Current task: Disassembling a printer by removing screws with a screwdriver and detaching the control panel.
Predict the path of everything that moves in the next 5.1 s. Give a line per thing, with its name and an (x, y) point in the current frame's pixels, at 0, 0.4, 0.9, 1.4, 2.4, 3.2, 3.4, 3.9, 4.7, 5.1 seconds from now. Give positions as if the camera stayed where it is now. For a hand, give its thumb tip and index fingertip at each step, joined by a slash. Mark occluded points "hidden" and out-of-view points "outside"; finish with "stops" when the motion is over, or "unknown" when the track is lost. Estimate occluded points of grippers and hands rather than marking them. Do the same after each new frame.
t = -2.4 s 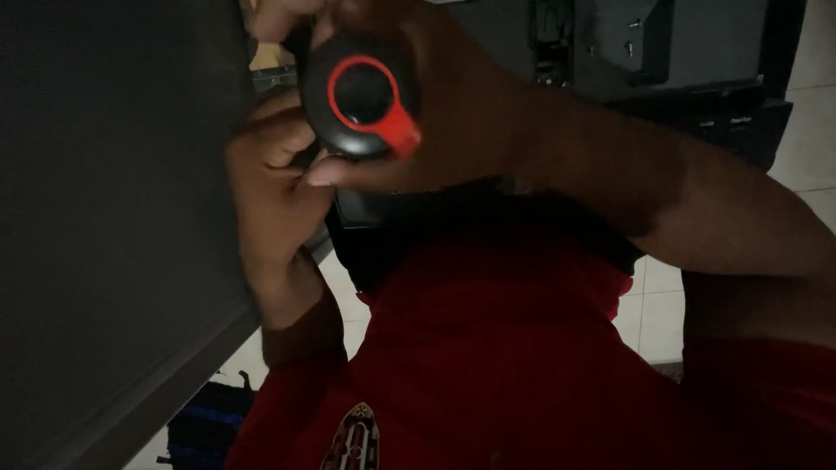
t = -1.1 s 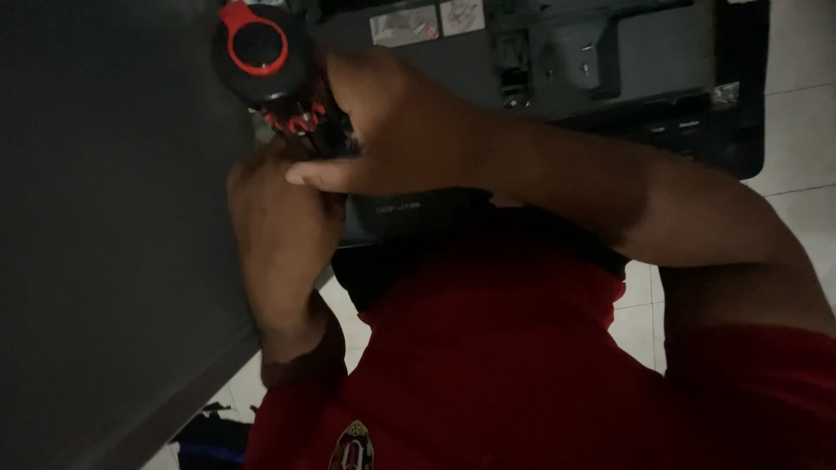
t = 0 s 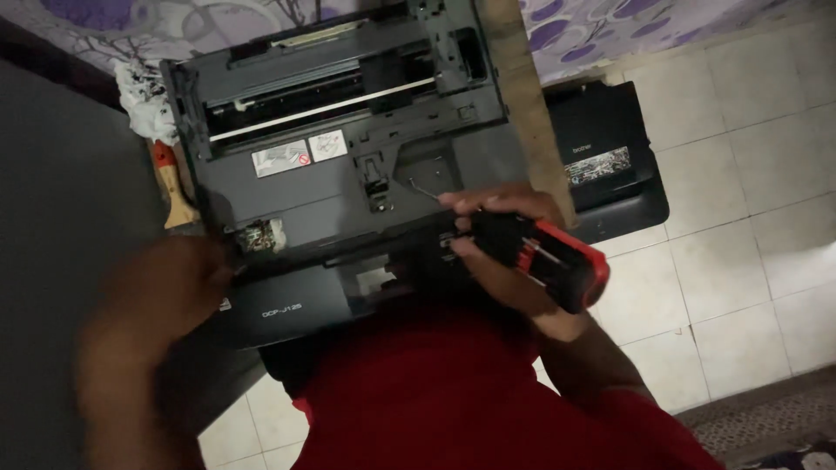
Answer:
left hand: (223, 280)/(221, 285) (223, 288)/(228, 277) (222, 278)/(225, 254) (224, 285)/(232, 253) (227, 280)/(220, 258) (227, 279)/(219, 291) (228, 283)/(210, 262) (200, 265)/(199, 253) (223, 278)/(219, 250) (229, 273)/(216, 283)
right hand: (451, 247)/(490, 211) (455, 250)/(493, 212) (451, 247)/(486, 214) (450, 242)/(485, 213) (454, 241)/(490, 209) (447, 241)/(483, 215) (454, 241)/(485, 211) (449, 244)/(484, 212) (444, 244)/(476, 210) (468, 247)/(502, 203)

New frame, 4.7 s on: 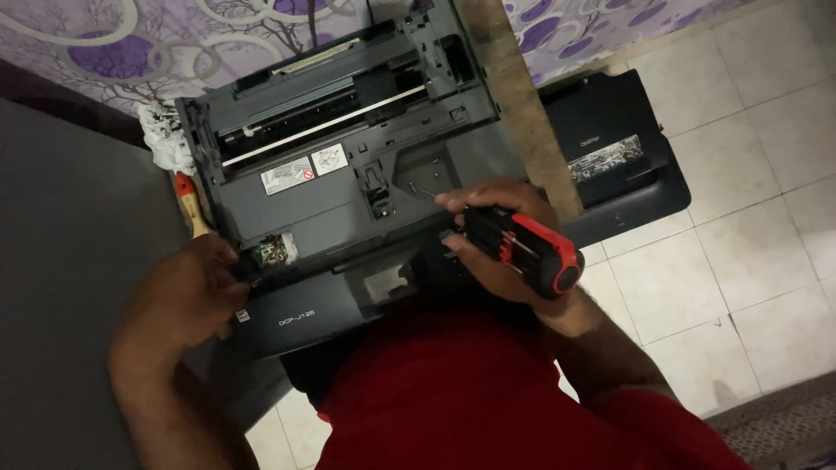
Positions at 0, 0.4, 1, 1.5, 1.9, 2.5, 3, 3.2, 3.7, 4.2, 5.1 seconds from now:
red and black screwdriver: (509, 242) (527, 231) (318, 213) (196, 229) (176, 257) (181, 254) (179, 248) (181, 261) (185, 260) (194, 267) (205, 272)
left hand: (242, 293)/(237, 267) (247, 289)/(236, 299) (234, 274)/(246, 277) (213, 286)/(219, 262) (216, 284)/(222, 299) (217, 283)/(216, 307) (229, 278)/(231, 287) (227, 278)/(232, 290) (238, 278)/(241, 280) (245, 280)/(239, 275) (243, 287)/(228, 285)
right hand: (441, 241)/(466, 206) (463, 242)/(490, 196) (278, 285)/(246, 218) (178, 286)/(180, 264) (170, 317)/(134, 262) (173, 315)/(140, 255) (178, 298)/(145, 256) (180, 310)/(132, 254) (192, 313)/(156, 259) (174, 316)/(147, 272) (198, 327)/(139, 247)

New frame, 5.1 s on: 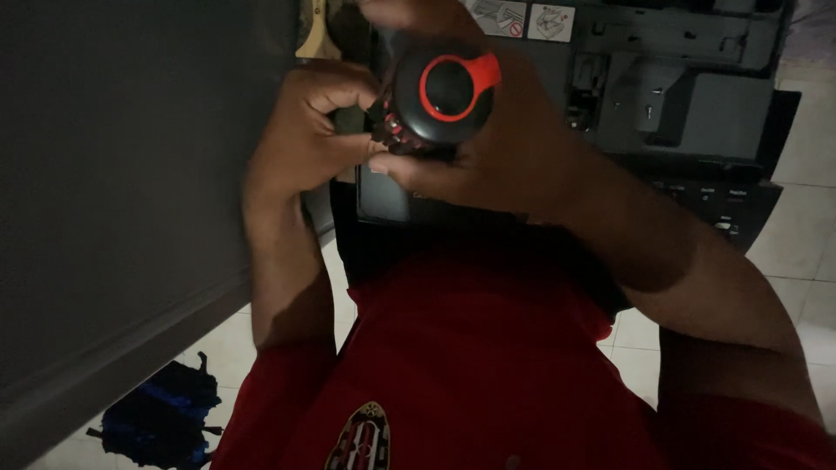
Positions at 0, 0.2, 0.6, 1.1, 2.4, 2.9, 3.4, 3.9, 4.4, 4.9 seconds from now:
red and black screwdriver: (426, 104) (429, 105) (433, 97) (436, 97) outside outside (623, 143) outside outside outside
left hand: (406, 140)/(388, 129) (374, 147)/(396, 123) (365, 158)/(372, 148) (386, 143)/(377, 133) (557, 91)/(599, 84) (651, 101)/(676, 99) (603, 212)/(607, 106) outside outside (403, 31)/outside
right hand: (373, 167)/(377, 25) (371, 159)/(381, 18) (396, 149)/(376, 103) (402, 151)/(375, 102) (811, 180)/outside outside (634, 189)/(643, 66) (704, 241)/(740, 133) (661, 220)/(815, 154) (613, 273)/(716, 140)

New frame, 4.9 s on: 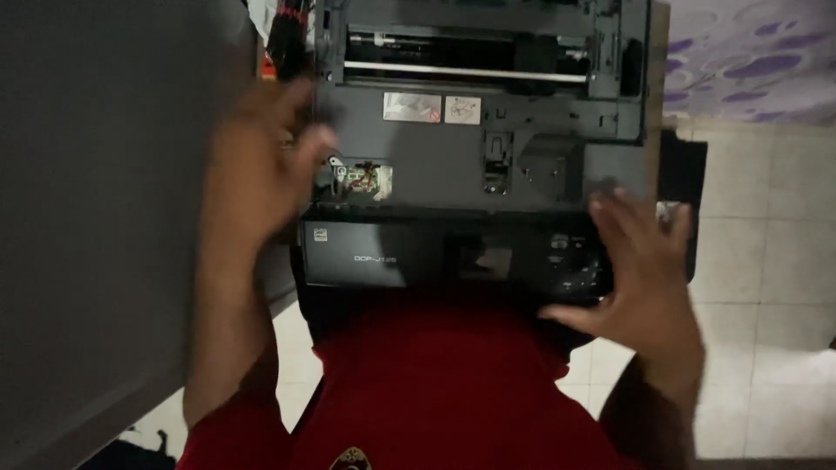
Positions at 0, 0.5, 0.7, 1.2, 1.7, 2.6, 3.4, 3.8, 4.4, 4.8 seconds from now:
black printer control panel: (481, 258) (480, 262) (486, 266) (494, 253) (492, 241) (488, 228) (489, 227) (488, 228) (489, 227) (482, 221)
left hand: (334, 128)/(313, 82) (396, 300)/(421, 216) (393, 305)/(424, 223) (397, 308)/(420, 197) (397, 295)/(418, 193) (386, 280)/(406, 178) (386, 279)/(412, 185) (383, 277)/(415, 185) (383, 273)/(415, 198) (378, 263)/(412, 176)
right hand: (544, 318)/(595, 203) (572, 303)/(603, 228) (573, 305)/(604, 228) (579, 326)/(659, 228) (474, 310)/(482, 283) (472, 268)/(507, 284) (469, 261)/(479, 232) (468, 267)/(472, 260) (459, 287)/(475, 272) (471, 251)/(479, 235)

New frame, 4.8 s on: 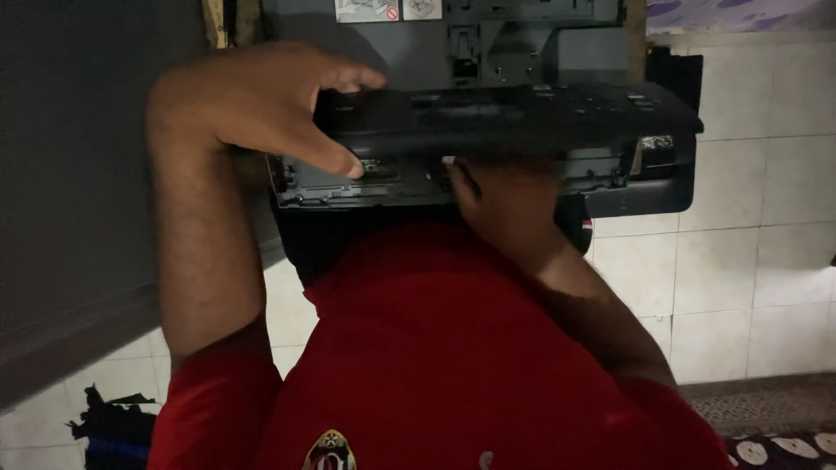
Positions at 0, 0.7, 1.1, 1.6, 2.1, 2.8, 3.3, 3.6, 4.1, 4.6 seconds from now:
black printer control panel: (457, 117) (459, 118) (450, 107) (453, 102) (463, 96) (465, 100) (468, 102) stops
left hand: (349, 168)/(378, 78) (354, 172)/(382, 91) (357, 163)/(378, 82) (359, 161)/(372, 77) (383, 172)/(375, 26) (382, 180)/(371, 154) (379, 164)/(376, 150) (381, 172)/(373, 155) (385, 175)/(382, 152) (375, 175)/(365, 145)
right hand: (452, 161)/(459, 143) (433, 147)/(452, 127) (438, 142)/(448, 148) (448, 154)/(457, 145) (540, 111)/(513, 71) (538, 119)/(516, 77) (543, 111)/(523, 80) stops

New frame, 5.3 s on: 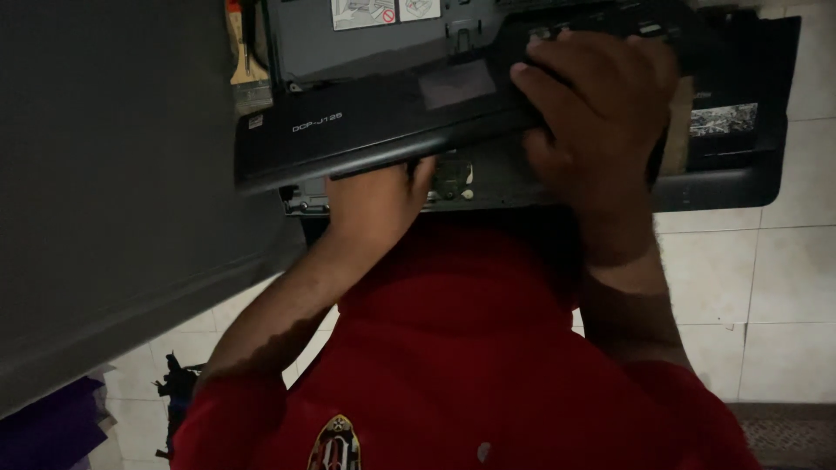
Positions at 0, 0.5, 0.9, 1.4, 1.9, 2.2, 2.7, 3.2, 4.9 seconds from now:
black printer control panel: (460, 93) (459, 96) (459, 95) (462, 94) (466, 113) (458, 113) (487, 5) (705, 102) hidden
left hand: (428, 152)/(411, 123) (433, 151)/(408, 132) (418, 160)/(394, 168) (428, 157)/(397, 176) (414, 166)/(402, 185) (421, 159)/(415, 162) (390, 140)/(384, 97) (331, 114)/(381, 63) (330, 75)/(288, 7)
right hand: (543, 109)/(518, 70) (541, 109)/(518, 73) (546, 109)/(520, 72) (542, 108)/(523, 71) (552, 128)/(520, 92) (536, 132)/(525, 83) (646, 53)/outside (796, 149)/(829, 94) unknown

